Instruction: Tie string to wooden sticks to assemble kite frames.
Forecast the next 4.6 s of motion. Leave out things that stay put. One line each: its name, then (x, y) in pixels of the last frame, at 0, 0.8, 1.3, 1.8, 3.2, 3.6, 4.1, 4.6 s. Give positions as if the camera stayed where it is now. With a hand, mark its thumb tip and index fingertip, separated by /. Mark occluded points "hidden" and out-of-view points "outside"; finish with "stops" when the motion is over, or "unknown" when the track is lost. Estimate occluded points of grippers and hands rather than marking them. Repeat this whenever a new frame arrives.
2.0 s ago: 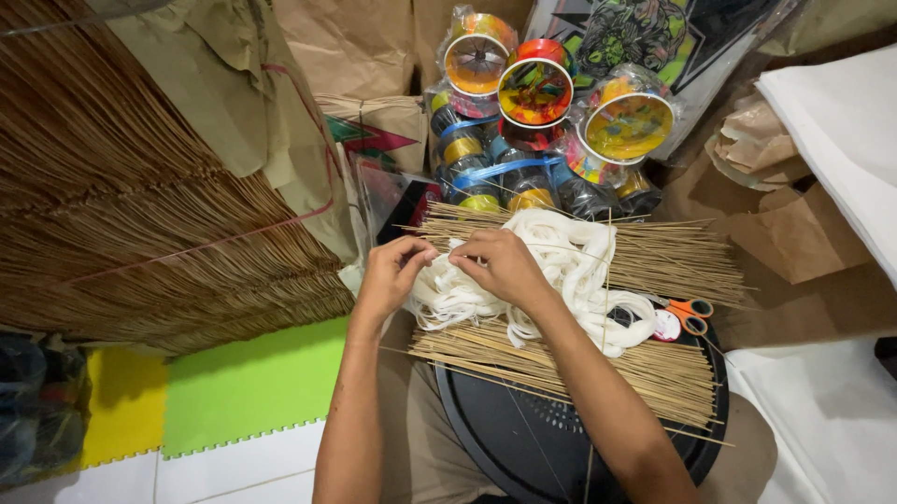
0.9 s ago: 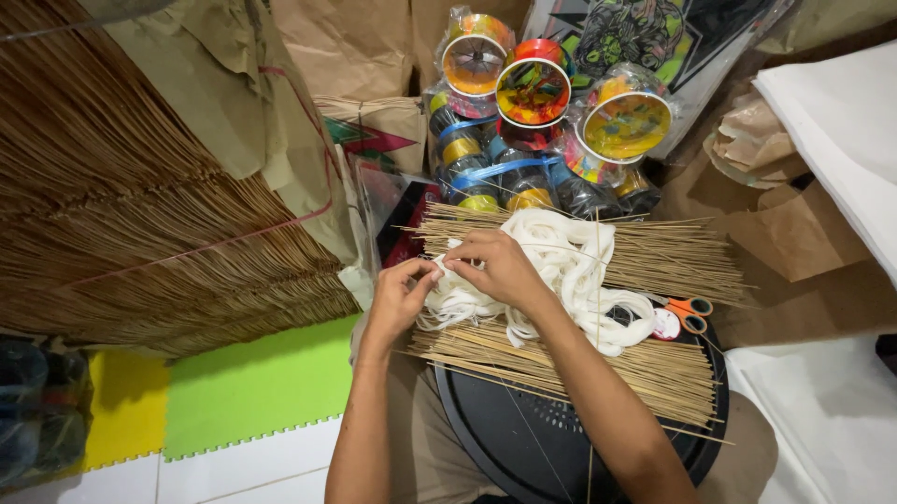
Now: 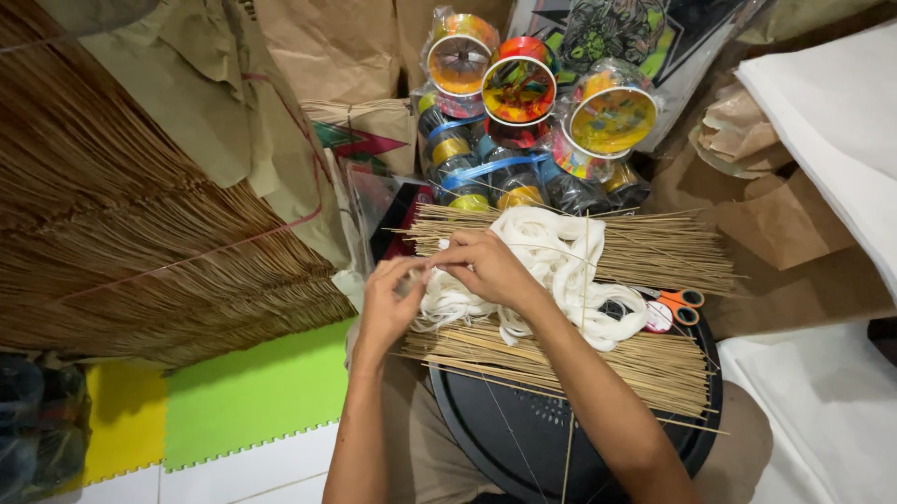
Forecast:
right hand: (440, 267)/(425, 263) (440, 268)/(426, 262) (440, 269)/(423, 265) (430, 271)/(431, 269) (439, 278)/(436, 276) (436, 277)/(433, 275) (435, 277)/(431, 277) (443, 279)/(439, 275)

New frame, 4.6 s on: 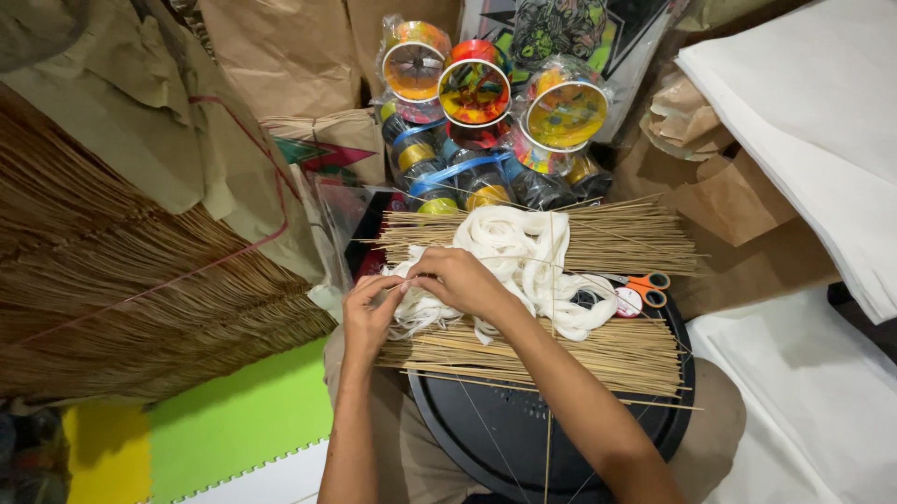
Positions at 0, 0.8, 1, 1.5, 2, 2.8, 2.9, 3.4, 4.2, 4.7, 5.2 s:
bamboo kite frame with string: (552, 262) (542, 264) (542, 263) (541, 266) (538, 264) (541, 262) (539, 261) (541, 257) stops
left hand: (406, 286)/(406, 284) (406, 285)/(407, 284) (407, 285)/(407, 284) (405, 288)/(405, 287) (401, 288)/(401, 287) (393, 288)/(394, 287) (393, 288)/(394, 288) (387, 290)/(388, 289) (386, 293)/(387, 293) (390, 294)/(390, 295) (392, 297)/(383, 280)
right hand: (414, 283)/(410, 280) (423, 279)/(416, 272) (423, 280)/(417, 277) (424, 284)/(419, 281) (413, 280)/(411, 279) (401, 283)/(401, 282) (403, 282)/(403, 282) (405, 279)/(405, 277) (393, 283)/(391, 282) (391, 285)/(381, 285) (393, 284)/(381, 285)

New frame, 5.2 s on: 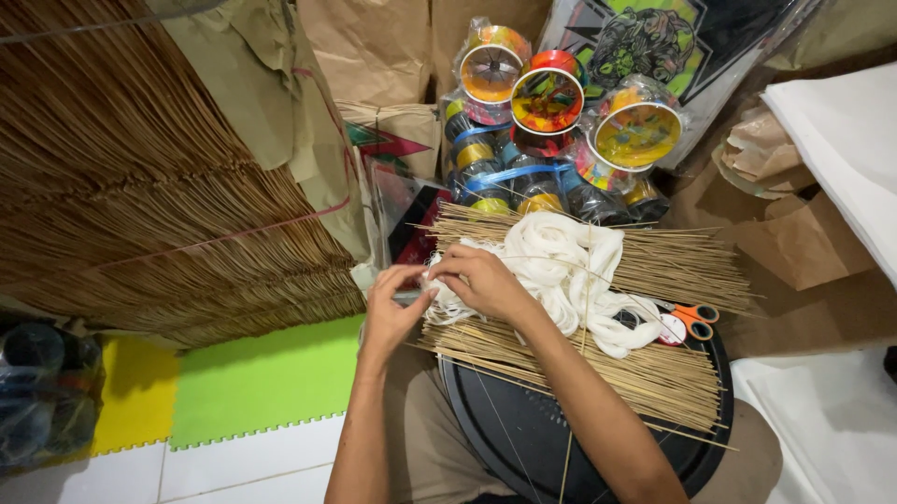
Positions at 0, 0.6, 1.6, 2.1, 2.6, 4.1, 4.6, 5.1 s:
left hand: (435, 291)/(429, 273) (438, 286)/(435, 279) (439, 293)/(437, 291) (439, 292)/(434, 271) (437, 288)/(435, 285) (437, 289)/(435, 287) (427, 287)/(430, 285) (424, 275)/(426, 275)

